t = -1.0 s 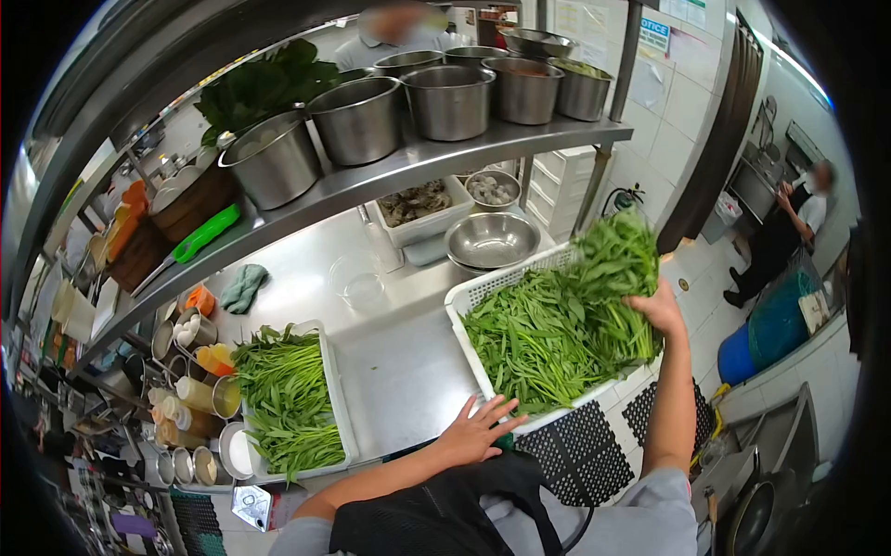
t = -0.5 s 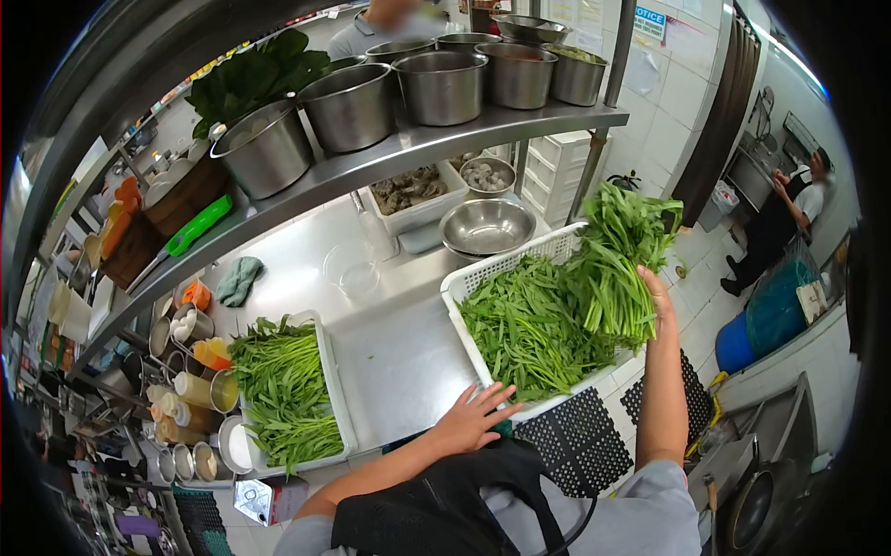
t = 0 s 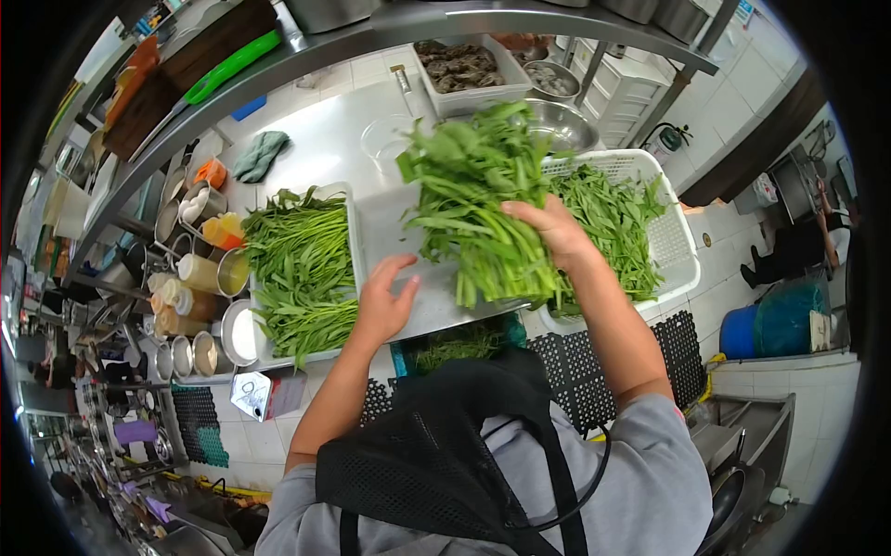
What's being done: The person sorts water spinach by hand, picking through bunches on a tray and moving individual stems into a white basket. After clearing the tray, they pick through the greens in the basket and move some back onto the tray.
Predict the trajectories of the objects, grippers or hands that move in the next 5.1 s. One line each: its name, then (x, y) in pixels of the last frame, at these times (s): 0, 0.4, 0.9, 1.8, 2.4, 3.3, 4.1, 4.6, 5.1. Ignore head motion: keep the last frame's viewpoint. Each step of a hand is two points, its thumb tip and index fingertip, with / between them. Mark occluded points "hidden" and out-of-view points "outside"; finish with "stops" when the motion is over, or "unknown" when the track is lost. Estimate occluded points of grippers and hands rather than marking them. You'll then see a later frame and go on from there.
bunch of water spinach: (480, 206) (423, 248) (431, 241) stops
single water spinach stem: hidden hidden hidden (449, 301) (436, 305) (435, 315) (429, 307) (432, 309) (437, 299)
left hand: (415, 276)/(413, 259) (397, 285)/(394, 283) (422, 291)/(404, 293) (446, 288)/(444, 294) (422, 293)/(429, 299) (425, 286)/(432, 292) (424, 284)/(424, 295) (426, 290)/(433, 298) (432, 283)/(434, 288)
right hand: (508, 201)/(504, 195) (463, 243)/(478, 220) (470, 279)/(475, 271) (456, 301)/(460, 308) (444, 310)/(445, 314) (446, 316)/(448, 315) (429, 321)/(427, 295) (438, 313)/(434, 313) (445, 300)/(442, 303)

